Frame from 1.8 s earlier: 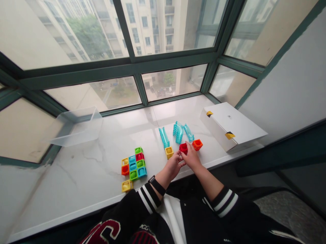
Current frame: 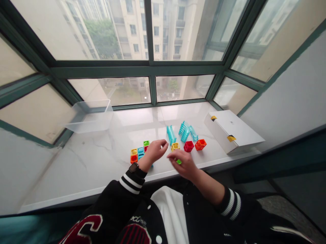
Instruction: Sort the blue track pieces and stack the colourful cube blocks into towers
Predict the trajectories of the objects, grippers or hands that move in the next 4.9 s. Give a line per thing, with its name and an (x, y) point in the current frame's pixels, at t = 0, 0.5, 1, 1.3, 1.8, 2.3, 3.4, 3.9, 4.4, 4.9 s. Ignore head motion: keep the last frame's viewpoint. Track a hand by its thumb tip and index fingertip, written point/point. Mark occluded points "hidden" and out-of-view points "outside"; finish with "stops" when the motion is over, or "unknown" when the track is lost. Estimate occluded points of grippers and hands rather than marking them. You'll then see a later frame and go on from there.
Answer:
yellow cube block: (136, 173) (136, 173) (136, 173) (136, 173) (136, 173) (136, 172) (130, 167) (152, 158) (163, 155) (172, 153)
left hand: (168, 144)/(167, 148) (156, 138)/(156, 142) (144, 124)/(146, 129) (160, 138)/(157, 142) (148, 152)/(150, 152) (141, 172)/(138, 164) (132, 170)/(127, 164) (153, 164)/(149, 155) (163, 162)/(160, 153) (172, 159)/(168, 151)
right hand: (171, 158)/(168, 159) (126, 204)/(138, 188) (138, 209)/(148, 202) (130, 223)/(144, 211) (155, 167)/(155, 171) (153, 173)/(150, 162) (150, 180)/(142, 166) (154, 161)/(152, 155) (164, 159)/(164, 148) (171, 158)/(172, 146)

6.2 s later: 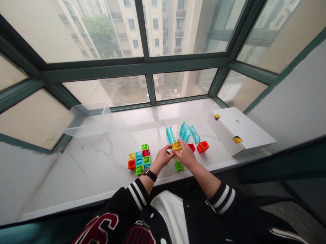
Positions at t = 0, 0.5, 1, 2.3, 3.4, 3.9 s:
left hand: (175, 154)/(174, 148) (174, 154)/(173, 146) (173, 154)/(174, 148) (141, 158)/(140, 153) (140, 175)/(143, 174) (140, 174)/(144, 175)
right hand: (175, 150)/(176, 139) (174, 151)/(175, 140) (175, 151)/(176, 141) (174, 151)/(177, 141) (160, 169)/(154, 166) (153, 184)/(145, 172)

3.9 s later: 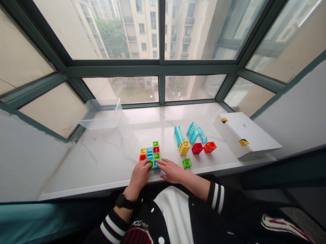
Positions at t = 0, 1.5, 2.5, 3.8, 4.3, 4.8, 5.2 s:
green cube block: (151, 164) (158, 161) (166, 158) (174, 160) (193, 159) (195, 160) (191, 160)
left hand: (150, 167)/(153, 169) (155, 157)/(155, 157) (167, 160)/(161, 154) (173, 166)/(169, 157) (180, 169)/(178, 159) (185, 168)/(183, 159) (184, 167)/(183, 161)
right hand: (162, 177)/(155, 165) (162, 168)/(160, 159) (168, 163)/(169, 151) (173, 166)/(173, 156) (189, 163)/(190, 155) (191, 163)/(194, 156) (187, 165)/(190, 157)

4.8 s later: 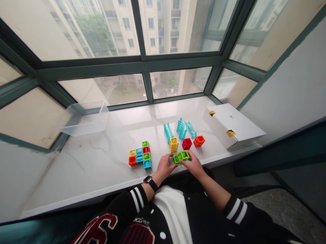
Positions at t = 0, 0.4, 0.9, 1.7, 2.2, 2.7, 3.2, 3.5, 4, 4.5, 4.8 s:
green cube block: (184, 156) (181, 157) (178, 157) stops
left hand: (176, 165)/(173, 156) (175, 164)/(174, 158) (174, 164)/(174, 158) (173, 165)/(174, 158) (174, 165)/(174, 157) (173, 165)/(174, 158) (173, 165)/(174, 157) (173, 165)/(173, 157) (136, 157)/(135, 153) (137, 161)/(136, 156) (143, 162)/(147, 158)
right hand: (180, 160)/(183, 152) (177, 162)/(180, 153) (176, 162)/(178, 154) (175, 162)/(177, 154) (174, 163)/(177, 154) (174, 163)/(177, 154) (174, 162)/(177, 154) (174, 162)/(177, 155) (175, 164)/(179, 151) (171, 160)/(166, 157) (153, 173)/(148, 166)

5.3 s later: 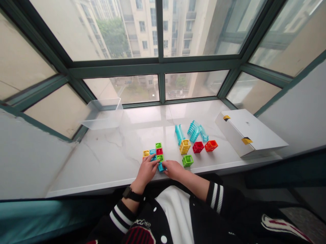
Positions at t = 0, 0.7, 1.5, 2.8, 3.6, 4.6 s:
blue cube block: (161, 167) (169, 157) (169, 163) (202, 160) stops
left hand: (157, 164)/(161, 161) (160, 164)/(162, 161) (169, 172)/(163, 159) (160, 163)/(159, 158) stops
right hand: (165, 172)/(163, 169) (173, 162)/(175, 162) (170, 172)/(170, 155) (199, 162)/(202, 154) (198, 162)/(202, 153) (196, 151)/(204, 141)

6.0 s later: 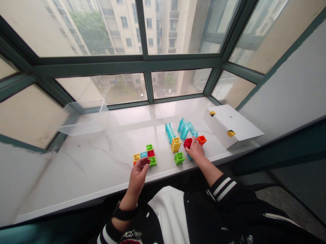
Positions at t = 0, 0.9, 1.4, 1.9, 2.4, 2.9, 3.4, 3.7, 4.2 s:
right hand: (186, 147)/(193, 136) (200, 145)/(208, 141) (197, 144)/(204, 144) (197, 144)/(204, 144) (197, 147)/(204, 144) (193, 146)/(192, 144) (157, 172)/(152, 162) (156, 173)/(153, 166) (158, 173)/(156, 167)

